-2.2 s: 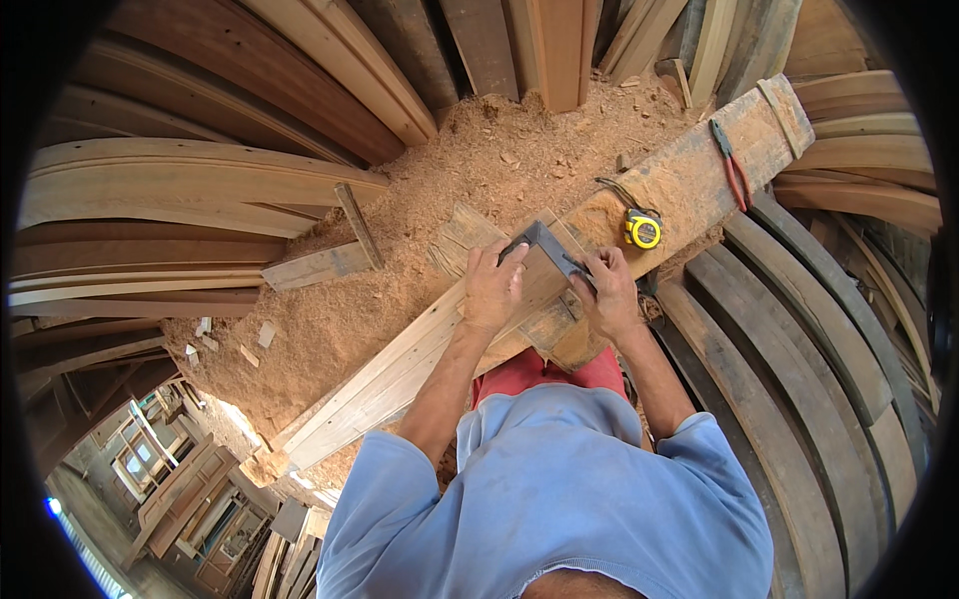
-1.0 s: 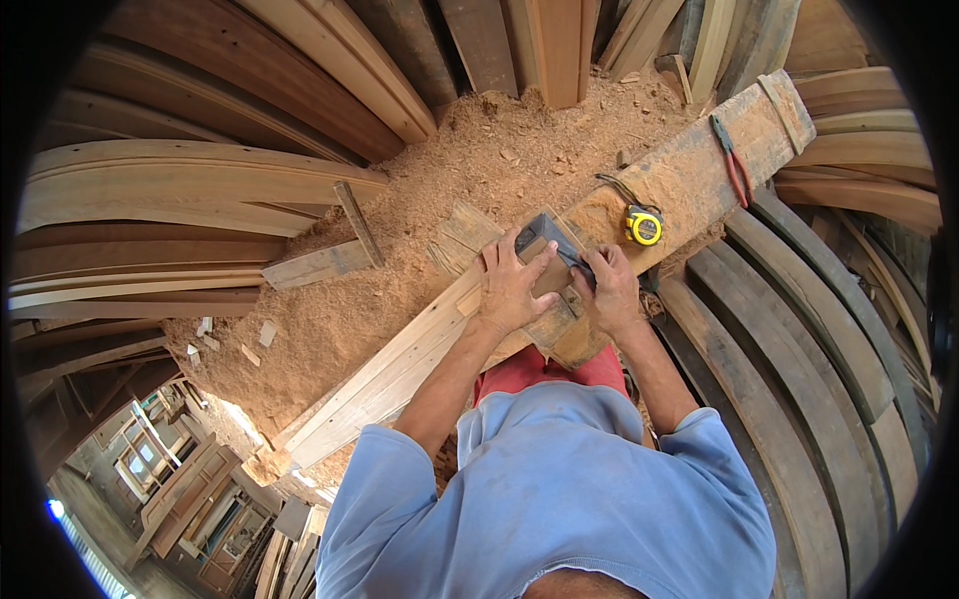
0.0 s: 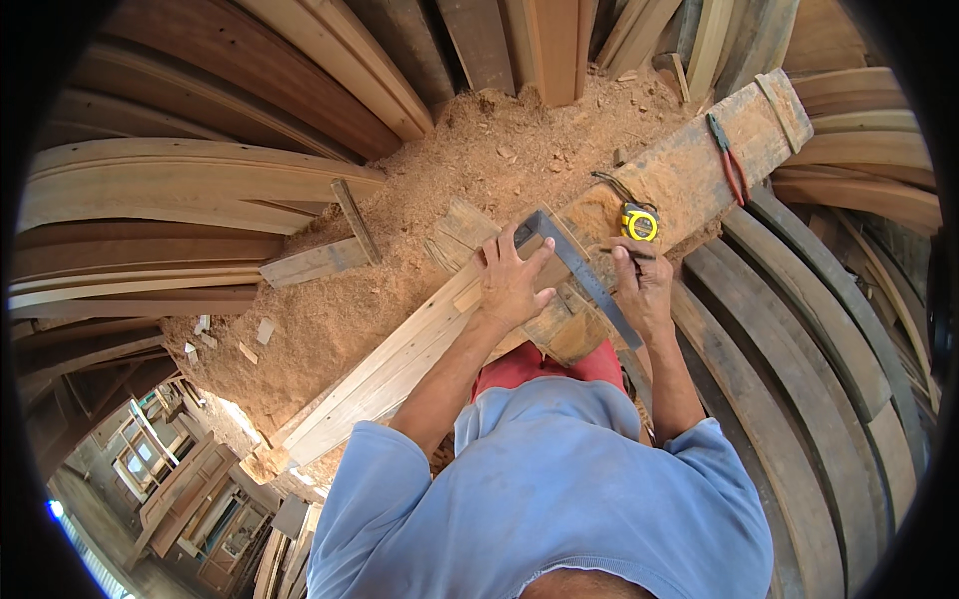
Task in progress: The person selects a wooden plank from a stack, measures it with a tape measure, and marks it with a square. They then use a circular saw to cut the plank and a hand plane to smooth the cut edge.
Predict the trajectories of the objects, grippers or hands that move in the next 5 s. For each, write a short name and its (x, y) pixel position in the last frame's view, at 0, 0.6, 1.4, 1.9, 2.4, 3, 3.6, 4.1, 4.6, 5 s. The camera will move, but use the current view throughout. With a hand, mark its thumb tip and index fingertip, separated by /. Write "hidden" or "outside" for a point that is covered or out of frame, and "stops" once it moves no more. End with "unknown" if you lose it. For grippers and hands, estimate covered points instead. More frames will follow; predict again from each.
metal try square: (571, 256) (572, 258) (572, 258) (571, 258) (709, 178) (705, 187) (703, 206) stops
dark pencil: (626, 253) (586, 239) (613, 271) (673, 247) (713, 231) (674, 188) (673, 202) stops
left hand: (548, 296)/(550, 246) (551, 296)/(553, 247) (549, 295)/(550, 245) (548, 293)/(550, 245) (529, 308)/(489, 250) (530, 305)/(490, 249) (512, 312)/(490, 272) (365, 410)/(388, 397) (352, 415)/(361, 391) (371, 406)/(391, 398)
right hand: (614, 253)/(613, 243) (582, 244)/(579, 229) (605, 271)/(600, 265) (606, 283)/(609, 282) (699, 219)/(687, 233) (675, 210)/(683, 193) (563, 280)/(572, 257) (416, 334)/(416, 297) (423, 336)/(440, 299) (429, 370)/(420, 329)

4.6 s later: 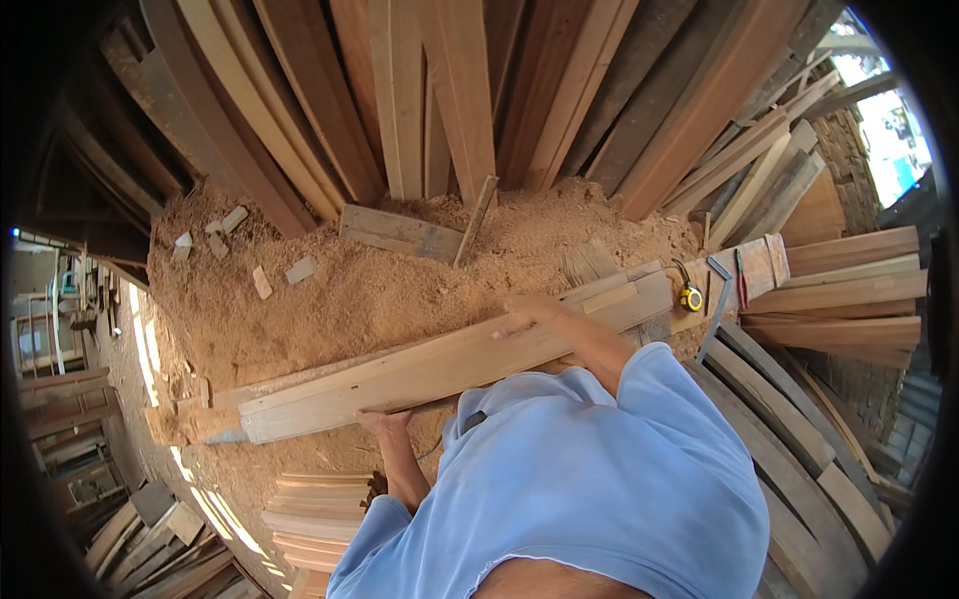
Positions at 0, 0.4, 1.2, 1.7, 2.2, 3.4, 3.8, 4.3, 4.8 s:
long pale wooden plank: (450, 364) (464, 367) (582, 336) (635, 307) (630, 308) (528, 370) (474, 367) (486, 362) (483, 358)
left hand: (357, 405)/(372, 386) (384, 402)/(407, 403) (645, 322)/(638, 293) (644, 316)/(641, 295) (644, 320)/(642, 296) (311, 344)/(302, 353) (312, 428)/(337, 413) (333, 408)/(321, 403) (406, 405)/(378, 387)
right hand: (499, 339)/(515, 317) (516, 362)/(522, 323) (543, 393)/(539, 371) (636, 366)/(636, 364) (634, 364)/(632, 363) (587, 368)/(597, 369) (585, 351)/(579, 356) (593, 328)/(576, 326) (600, 330)/(571, 325)

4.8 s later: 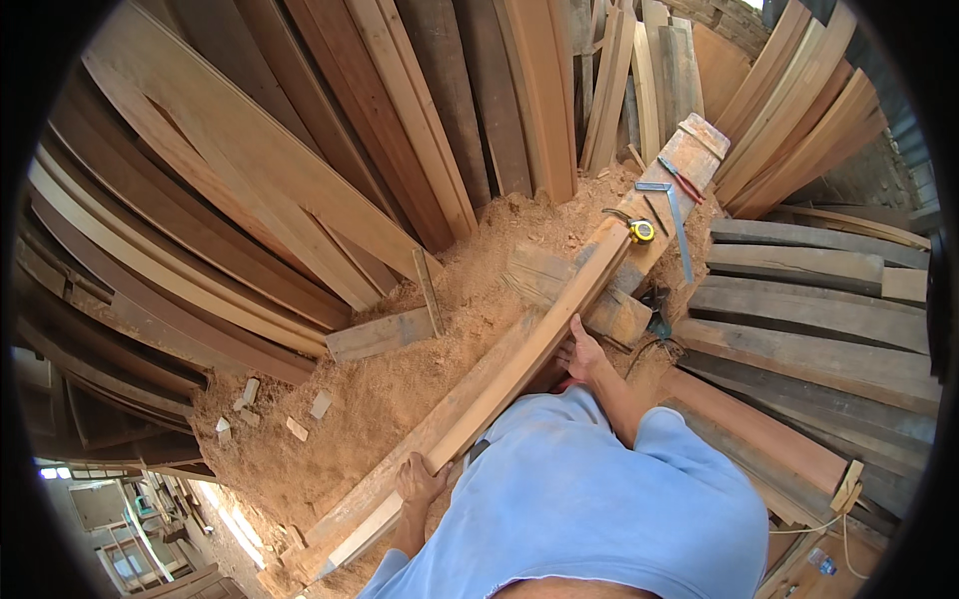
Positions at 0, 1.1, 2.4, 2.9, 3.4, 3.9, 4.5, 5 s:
long pale wooden plank: (491, 395) (545, 349) (828, 376) (884, 418) (904, 425) (916, 380) (883, 134) (781, 70)
left hand: (451, 467)/(421, 463) (463, 426)/(458, 441) (701, 386)/(679, 382) (786, 383)/(761, 371) (847, 358)/(824, 327) (865, 301)/(846, 273) (814, 118)/(797, 119) (763, 89)/(747, 66)
right hand: (577, 314)/(558, 324) (591, 297)/(582, 304) (884, 401)/(880, 385) unknown

